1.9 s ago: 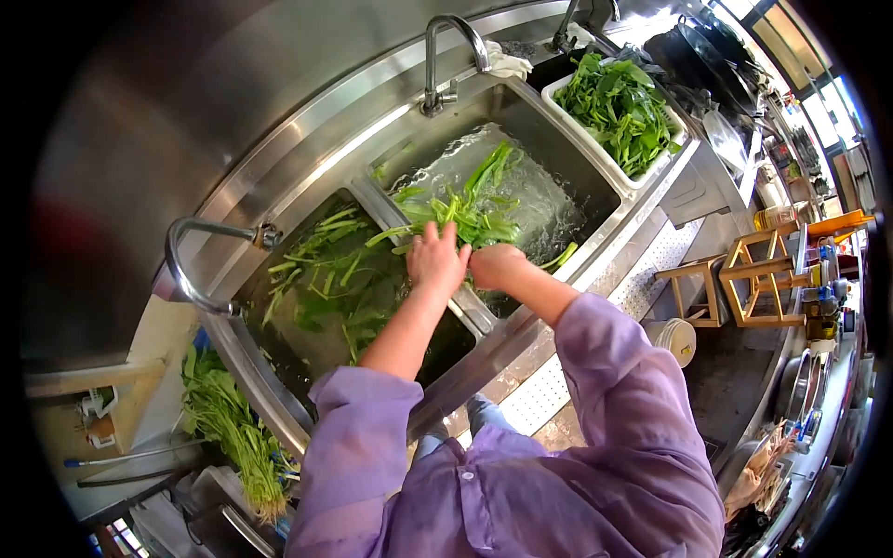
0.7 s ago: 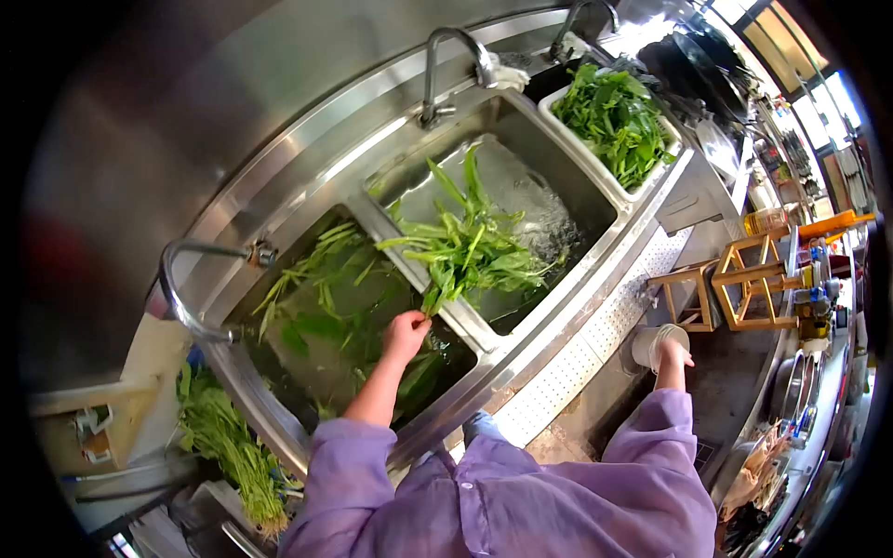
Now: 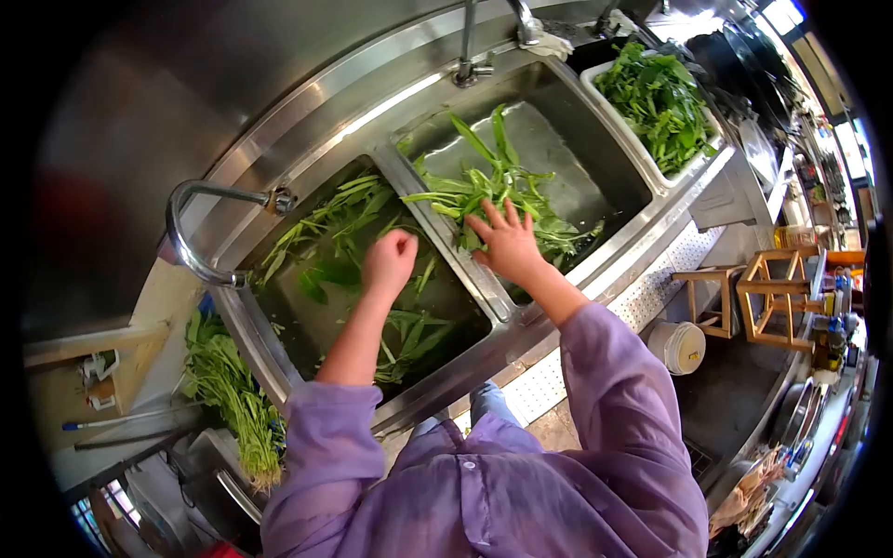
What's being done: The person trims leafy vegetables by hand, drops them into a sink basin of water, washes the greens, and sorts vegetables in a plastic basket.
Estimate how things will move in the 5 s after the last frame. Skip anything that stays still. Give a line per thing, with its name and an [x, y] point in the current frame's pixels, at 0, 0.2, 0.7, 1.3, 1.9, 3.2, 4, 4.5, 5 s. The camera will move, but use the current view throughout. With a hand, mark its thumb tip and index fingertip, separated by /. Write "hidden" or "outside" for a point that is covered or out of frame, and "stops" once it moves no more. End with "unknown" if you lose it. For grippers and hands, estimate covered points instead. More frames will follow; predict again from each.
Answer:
large bunch of cut leafy greens: [495, 199] [499, 196] [532, 212] [532, 212] [532, 212] hidden hidden hidden hidden
bunch of cut green stems and leaves: [332, 230] [332, 230] [332, 230] [332, 249] [378, 299] [503, 196] hidden hidden hidden
handful of cut green leaves: [412, 339] [412, 339] [412, 339] [412, 339] [412, 339] [394, 346] [466, 168] [493, 187] hidden
small clump of green leaves: hidden hidden hidden hidden hidden hidden [296, 311] [296, 311] [389, 279]
left hand: [414, 237]/[410, 243] [373, 300]/[369, 301] [359, 348]/[354, 339] [325, 258]/[308, 230] [360, 312]/[345, 294] [360, 343]/[327, 325] [437, 237]/[421, 201] [388, 284]/[354, 257] [391, 278]/[387, 278]
right hand: [479, 248]/[477, 215] [472, 233]/[472, 207] [449, 216]/[448, 199] [334, 254]/[334, 219] [396, 307]/[395, 293] [415, 343]/[416, 302] [466, 206]/[469, 185] [425, 317]/[408, 283] [424, 285]/[423, 279]

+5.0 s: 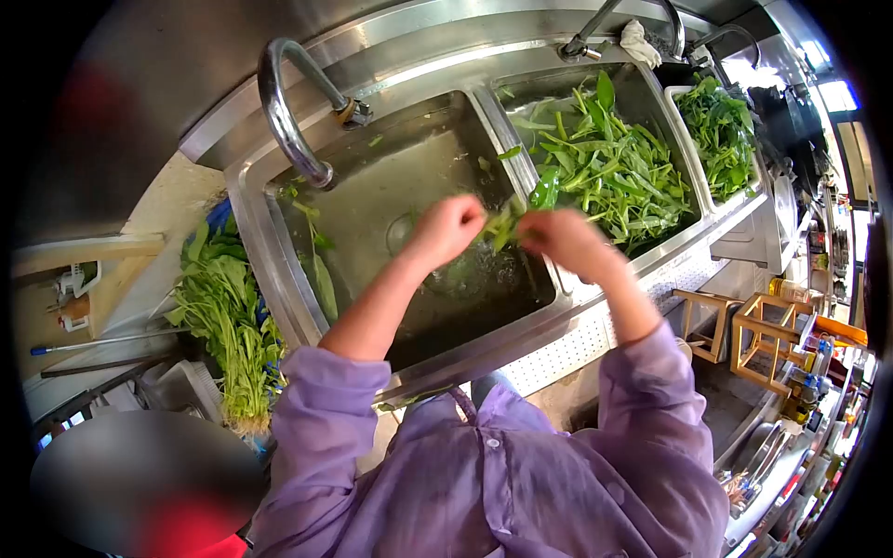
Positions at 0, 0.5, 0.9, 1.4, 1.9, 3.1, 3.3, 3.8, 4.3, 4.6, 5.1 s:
small clump of green leaves: [502, 223] [555, 144] hidden hidden hidden hidden hidden hidden hidden hidden hidden
long green leaf with stem: hidden hidden [489, 303] [540, 229] [540, 229] [540, 229] [540, 229] hidden hidden hidden hidden
small green leaf scrap: hidden hidden hidden hidden hidden hidden [468, 146] [461, 249] [430, 261] [438, 280] [329, 391]
left hand: [482, 223]/[475, 223] [397, 217]/[393, 204] [324, 237]/[306, 229] [384, 311]/[375, 304] [412, 315]/[409, 321] [547, 131]/[557, 117] [466, 151]/[472, 135] [462, 253]/[461, 240] [421, 261]/[426, 242] [429, 276]/[432, 261] [323, 390]/[322, 381]
right hand: [529, 239]/[527, 232] [476, 237]/[486, 207] [506, 248]/[497, 240] [515, 287]/[515, 284] [417, 265]/[420, 262] [490, 298]/[487, 293] [558, 219]/[560, 199] [591, 235]/[588, 223] [479, 199]/[478, 198] [444, 266]/[443, 266] [475, 234]/[474, 211]

